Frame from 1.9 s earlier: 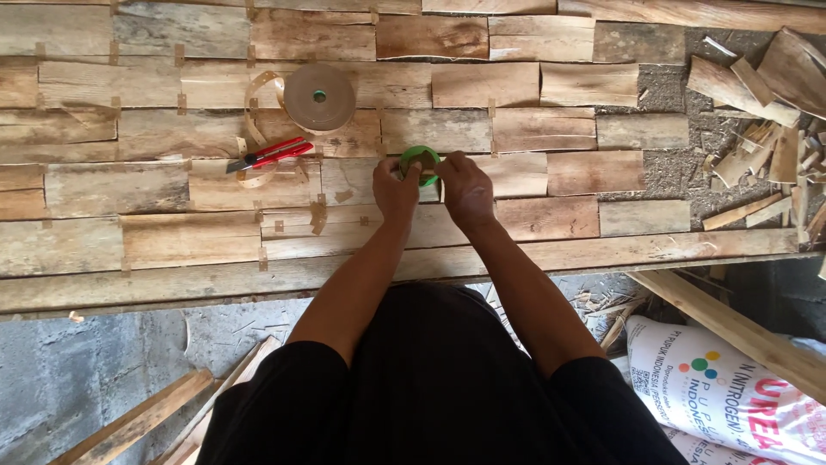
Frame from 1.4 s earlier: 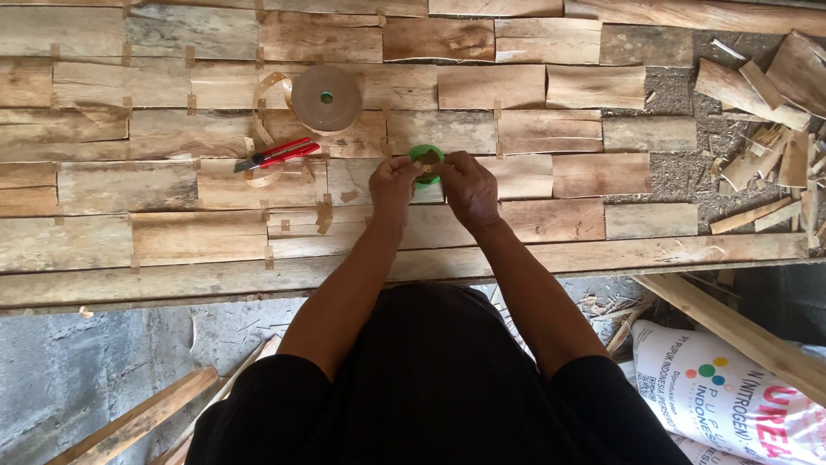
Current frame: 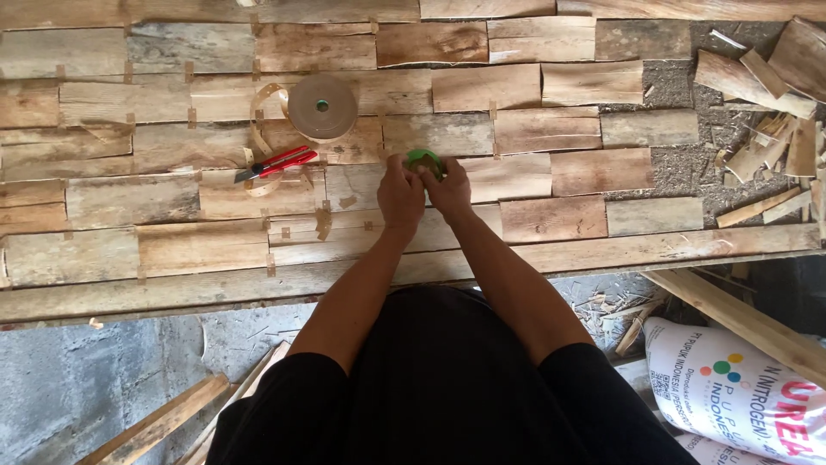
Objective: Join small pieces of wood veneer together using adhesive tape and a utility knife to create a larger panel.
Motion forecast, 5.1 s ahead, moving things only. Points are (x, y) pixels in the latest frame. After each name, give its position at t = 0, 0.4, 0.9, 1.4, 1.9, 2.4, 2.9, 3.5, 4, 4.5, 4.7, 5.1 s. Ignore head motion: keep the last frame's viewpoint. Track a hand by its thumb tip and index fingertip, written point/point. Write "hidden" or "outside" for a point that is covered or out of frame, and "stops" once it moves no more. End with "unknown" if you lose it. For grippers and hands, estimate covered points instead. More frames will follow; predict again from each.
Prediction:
green plastic cup with sponge: (423, 165) (423, 165) (413, 168) (518, 118) (560, 105) stops
short piece of brown paper tape: (405, 171) (395, 175) (382, 181) (390, 185) (420, 177) (450, 169) (460, 148) (461, 144) (451, 144) (450, 140) stops
left hand: (415, 172)/(406, 159) (414, 177)/(403, 159) (373, 186)/(357, 172) (385, 192)/(370, 179) (412, 184)/(401, 172) (440, 175)/(429, 162) (457, 151)/(443, 144) (460, 190)/(456, 166) (453, 185)/(455, 161) (451, 183)/(455, 160) (452, 188)/(455, 162) (446, 188)/(454, 165)
right hand: (420, 170)/(433, 164) (429, 164)/(435, 166) (402, 190)/(422, 141) (498, 122)/(537, 90) (542, 118)/(584, 83) (538, 111)/(579, 74) (465, 142)/(465, 145) (467, 132)/(466, 133) (452, 136)/(452, 138) (448, 135)/(449, 137) stops

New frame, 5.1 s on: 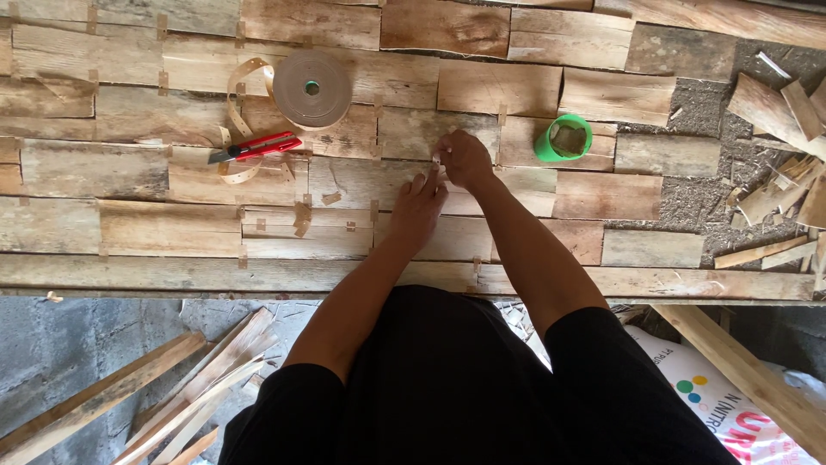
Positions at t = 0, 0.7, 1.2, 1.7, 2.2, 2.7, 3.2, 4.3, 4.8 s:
short piece of brown paper tape: (330, 198) (330, 198) (330, 198) (330, 198) (330, 198) (330, 198) (337, 188) (458, 222) (554, 177)
left hand: (429, 210)/(441, 187) (431, 208)/(436, 190) (431, 209)/(437, 192) (427, 212)/(436, 188) (421, 230)/(424, 201) (334, 281)/(331, 266) (293, 286)/(290, 269) (452, 217)/(454, 219) (535, 175)/(532, 184)
right hand: (436, 152)/(437, 155) (439, 146)/(440, 126) (430, 155)/(448, 136) (432, 163)/(437, 134) (439, 159)/(446, 135) (342, 193)/(351, 174) (335, 191)/(341, 182) (463, 226)/(465, 224) (568, 182)/(567, 181)

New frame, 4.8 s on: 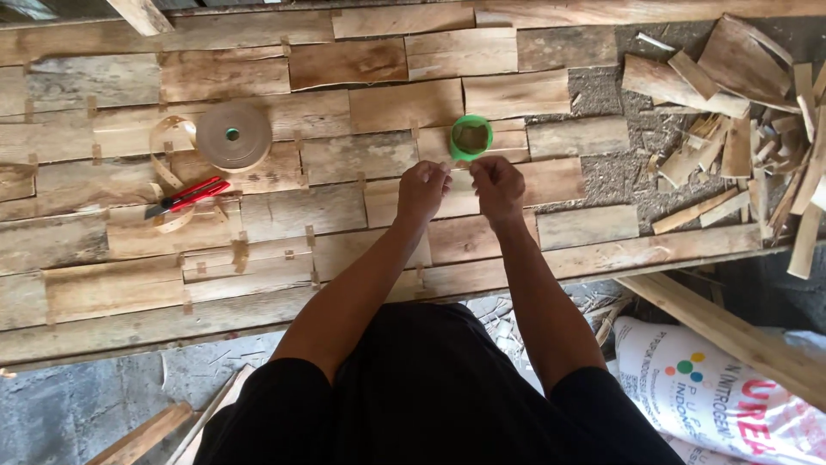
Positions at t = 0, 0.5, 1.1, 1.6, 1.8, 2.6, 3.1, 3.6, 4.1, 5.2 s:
short piece of brown paper tape: (462, 164) (466, 135) (477, 128) (487, 123) (482, 126) (481, 132) (481, 127) (479, 132) hidden (468, 194)
left hand: (447, 167)/(449, 176) (453, 141)/(440, 139) (464, 137)/(448, 144) (444, 136)/(437, 137) (448, 131)/(443, 129) (476, 135)/(471, 134) (473, 132)/(469, 135) (473, 134)/(467, 138) (464, 136)/(461, 140) (458, 193)/(454, 196)
right hand: (473, 165)/(474, 165) (473, 132)/(479, 118) (473, 134)/(487, 126) (495, 123)/(496, 118) (490, 127)/(491, 123) (490, 130)/(489, 128) (489, 124)/(485, 118) (495, 122)/(495, 113) (472, 130)/(483, 121) (472, 191)/(471, 192)

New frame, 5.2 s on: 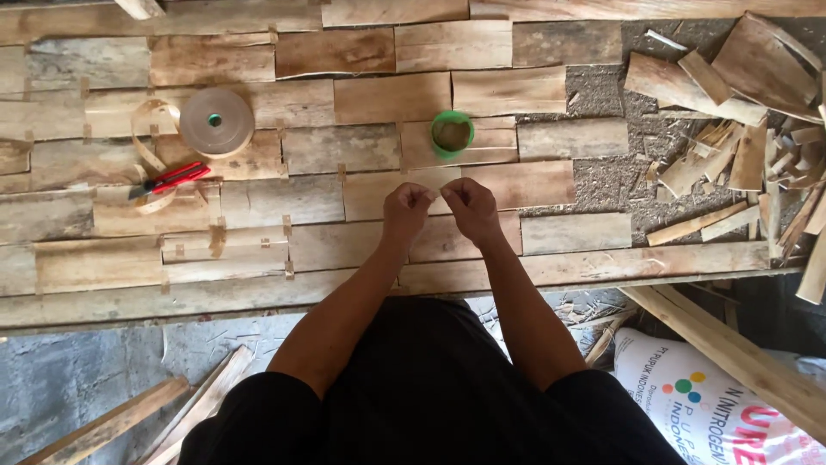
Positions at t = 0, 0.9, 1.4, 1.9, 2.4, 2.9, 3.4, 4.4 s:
short piece of brown paper tape: (436, 194) (397, 230) (394, 220) (393, 217) (392, 212) (392, 214) (393, 217) (383, 225)
left hand: (433, 192)/(429, 196) (391, 274)/(390, 253) (391, 268)/(389, 251) (394, 265)/(392, 242) (396, 270)/(393, 240) (392, 274)/(392, 244) (390, 275)/(391, 246) (344, 273)/(344, 257)
right hand: (445, 191)/(445, 192) (402, 221)/(400, 221) (396, 210)/(395, 210) (396, 210)/(395, 209) (406, 213)/(394, 201) (396, 213)/(394, 198) (392, 214)/(405, 199) (390, 227)/(391, 205)

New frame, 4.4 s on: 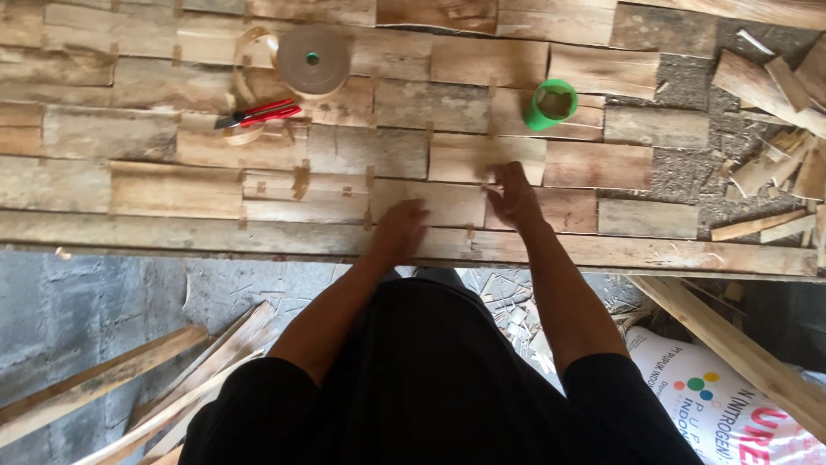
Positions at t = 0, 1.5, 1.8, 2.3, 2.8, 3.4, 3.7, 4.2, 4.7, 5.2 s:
short piece of brown paper tape: hidden (334, 178) (421, 207) (477, 202) (548, 159) (547, 117) (549, 118) (562, 116) (577, 114) (561, 118)
left hand: (426, 232)/(429, 216) (338, 180)/(339, 172) (410, 200)/(414, 197) (475, 197)/(475, 190) (518, 172)/(517, 167) (536, 125)/(518, 114) (550, 118)/(524, 112) (548, 114)/(521, 115) (568, 115)/(565, 105) (553, 121)/(544, 105)
right hand: (483, 191)/(489, 169) (434, 236)/(438, 221) (434, 216)/(432, 205) (484, 204)/(483, 203) (555, 163)/(555, 162) (560, 117)/(565, 119) (559, 118)/(565, 121) (568, 114)/(574, 117) (597, 108)/(597, 107) (581, 116)/(575, 109)

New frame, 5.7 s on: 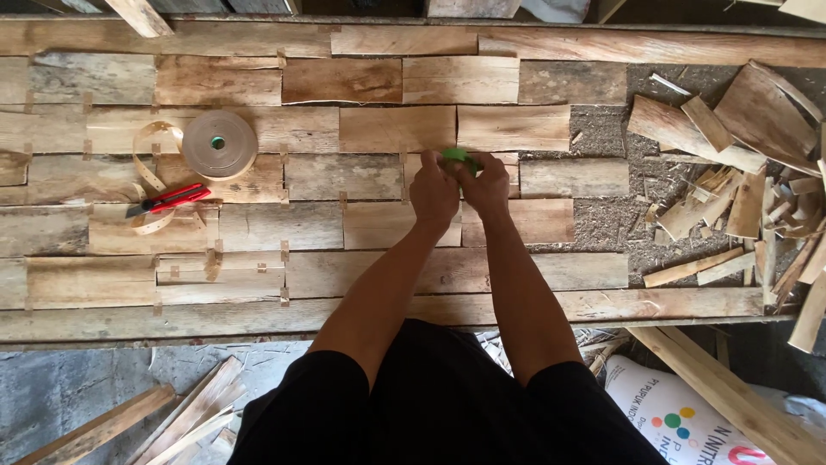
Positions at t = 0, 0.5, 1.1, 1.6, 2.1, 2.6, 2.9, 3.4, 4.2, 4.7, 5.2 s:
short piece of brown paper tape: (455, 177) (454, 183) (455, 235) (510, 239) (514, 231) (490, 234) (476, 236) (452, 239) stops
left hand: (451, 169)/(437, 157) (445, 191)/(431, 178) (452, 242)/(440, 227) (440, 279)/(442, 244) (436, 277)/(438, 239) (435, 277)/(439, 234) (432, 273)/(439, 234) (431, 269)/(437, 245) (430, 273)/(447, 236) stops
right hand: (459, 163)/(469, 158) (467, 180)/(472, 174) (465, 231)/(464, 235) (509, 238)/(514, 198) (509, 241)/(511, 191) (510, 243)/(511, 188) (486, 233)/(488, 209) (454, 235)/(454, 233) (453, 233)/(452, 231) (450, 233)/(451, 230) (447, 230)/(454, 223)

